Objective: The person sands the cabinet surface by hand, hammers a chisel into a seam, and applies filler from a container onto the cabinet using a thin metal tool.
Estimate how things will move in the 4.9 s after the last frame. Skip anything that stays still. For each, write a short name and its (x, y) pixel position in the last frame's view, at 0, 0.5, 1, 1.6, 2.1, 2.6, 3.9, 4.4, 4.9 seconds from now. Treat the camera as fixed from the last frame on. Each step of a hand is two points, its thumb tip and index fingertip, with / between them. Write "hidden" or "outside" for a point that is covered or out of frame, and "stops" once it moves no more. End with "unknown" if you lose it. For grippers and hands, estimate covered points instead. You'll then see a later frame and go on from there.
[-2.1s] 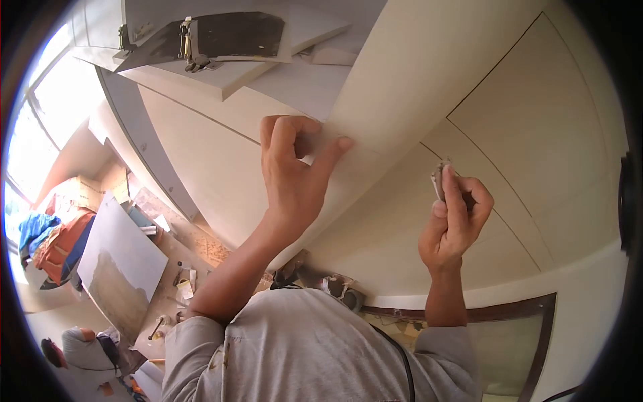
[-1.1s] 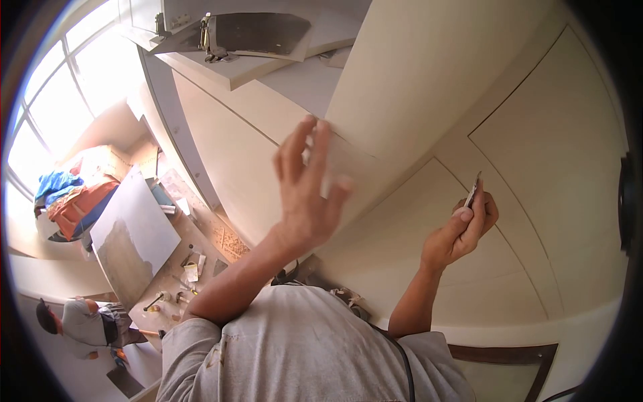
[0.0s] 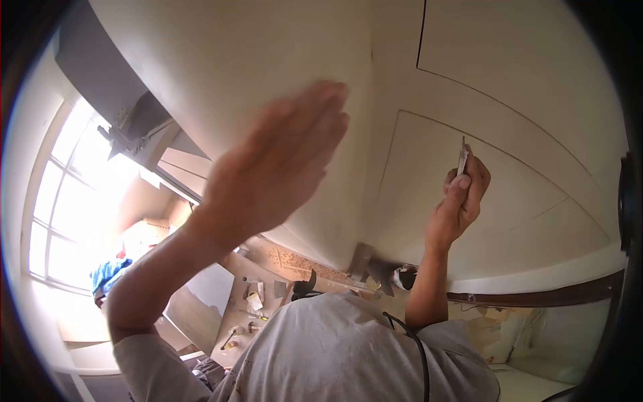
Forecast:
small flat sanding block: (462, 160) (494, 179) (466, 155) (298, 232) (190, 277) (208, 283) (209, 272) (208, 284) (253, 310)
left hand: (318, 159)/(339, 112) (295, 206)/(319, 161) (349, 158)/(354, 105) (259, 309)/(242, 230) (190, 259)/(207, 245) (209, 268)/(223, 260) (214, 259)/(229, 254) (214, 263)/(224, 262) (259, 307)/(261, 308)
right hand: (467, 173)/(466, 145) (497, 192)/(497, 171) (471, 165)/(464, 135) (293, 259)/(281, 236) (279, 159)/(339, 103) (233, 156)/(326, 101) (251, 169)/(316, 106) (253, 156)/(316, 102) (328, 218)/(342, 193)

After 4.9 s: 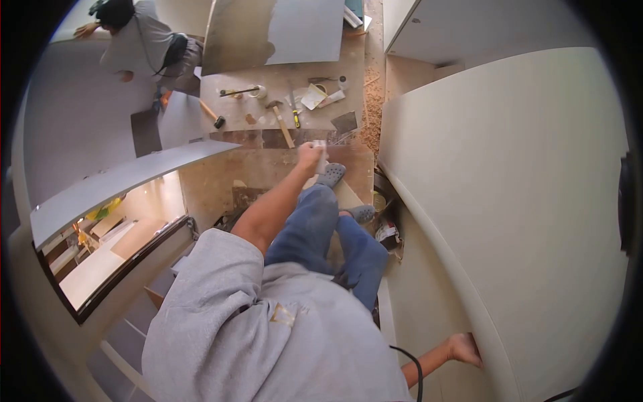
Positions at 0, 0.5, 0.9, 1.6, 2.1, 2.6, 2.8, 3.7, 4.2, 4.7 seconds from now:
small flat sanding block: (320, 156) (324, 119) (331, 122) (331, 122) (331, 122) hidden hidden hidden hidden hidden
claw hammer with wooden handle: (281, 123) (281, 123) (283, 119) (354, 186) hidden hidden hidden hidden hidden hidden
left hand: (322, 143)/(322, 144) (323, 116)/(321, 115) (294, 128)/(283, 132) (323, 183)/(319, 182) (417, 395)/(456, 396) unknown
right hand: (493, 366)/(510, 347) (476, 286)/(481, 281) (470, 280)/(476, 279) (395, 270)/(395, 260) outside unknown

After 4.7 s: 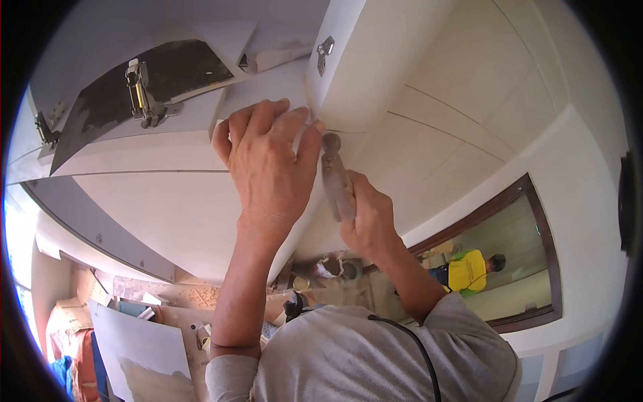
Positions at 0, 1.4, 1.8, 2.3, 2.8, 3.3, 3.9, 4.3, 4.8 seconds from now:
claw hammer with wooden handle: (337, 179) (352, 170) (346, 169) (357, 173) (400, 198) (360, 188) (345, 164) (346, 165) (352, 165)
left hand: (313, 127)/(301, 113) (309, 124)/(301, 112) (307, 124)/(301, 112) (308, 124)/(298, 112) (324, 130)/(306, 115) (311, 129)/(304, 114) (308, 137)/(301, 112) stops
right hand: (341, 191)/(344, 171) (348, 184)/(350, 167) (343, 182)/(345, 163) (352, 189)/(352, 173) (392, 211)/(385, 199) (361, 197)/(361, 181) (343, 175)/(349, 158) (339, 177)/(348, 157) (342, 179)/(346, 162)

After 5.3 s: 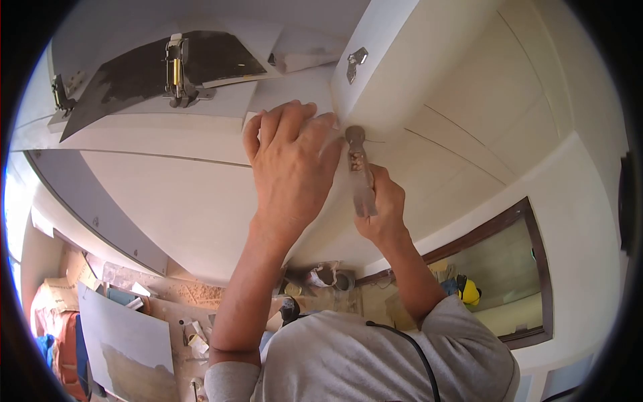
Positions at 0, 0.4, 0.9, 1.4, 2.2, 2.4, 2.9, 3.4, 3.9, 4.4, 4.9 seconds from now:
claw hammer with wooden handle: (360, 172) (358, 174) (392, 177) (404, 190) (365, 178) (361, 179) (390, 177) (390, 186) (384, 185) (419, 193) (448, 171)
left hand: (332, 141)/(329, 115) (333, 141)/(331, 115) (339, 140)/(330, 117) (350, 136)/(335, 125) (349, 129)/(336, 123) (349, 129)/(337, 126) (357, 136)/(336, 127) (352, 138)/(335, 125) (354, 139)/(333, 123) (340, 136)/(332, 127) (418, 121)/(445, 55)
right hand: (353, 183)/(362, 164) (353, 183)/(360, 166) (381, 186)/(381, 175) (393, 197)/(391, 183) (362, 189)/(366, 175) (358, 191)/(365, 173) (374, 194)/(380, 176) (383, 194)/(379, 180) (375, 196)/(375, 178) (420, 198)/(402, 174) (455, 181)/(430, 165)

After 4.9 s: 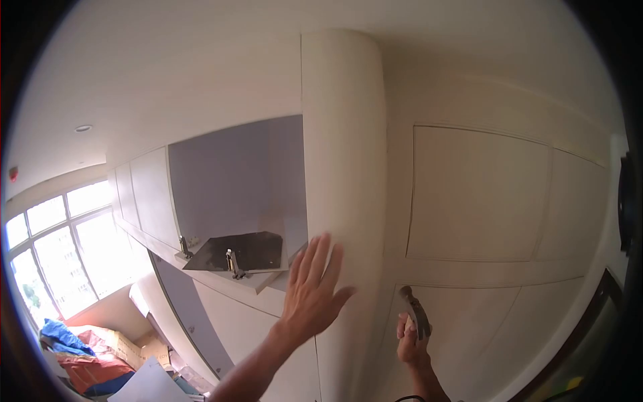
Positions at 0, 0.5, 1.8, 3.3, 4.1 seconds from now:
claw hammer with wooden handle: (414, 315) (418, 310) outside outside outside
left hand: (346, 284)/(329, 240) (365, 115)/(331, 69) outside outside outside
right hand: (414, 322)/(400, 313) (427, 309)/(408, 304) outside outside outside

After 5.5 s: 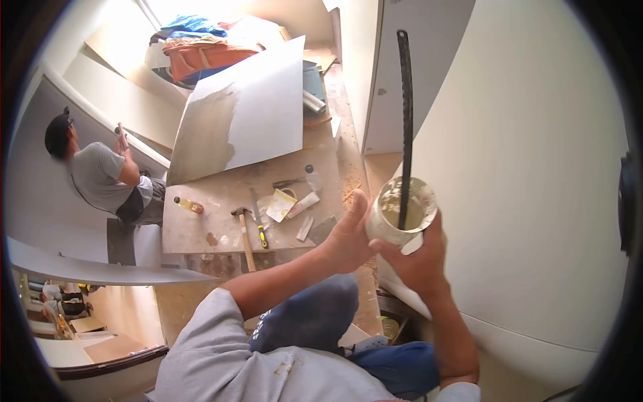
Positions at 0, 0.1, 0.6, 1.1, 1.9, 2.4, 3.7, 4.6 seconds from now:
small white jar of filler: (402, 211) (400, 209) (426, 192) hidden hidden hidden hidden hidden
thin dark hacksaw blade: (407, 129) (424, 100) hidden hidden hidden hidden hidden hidden
left hand: (360, 189)/(399, 196) (360, 182)/(411, 195) (306, 79)/(428, 99) unknown

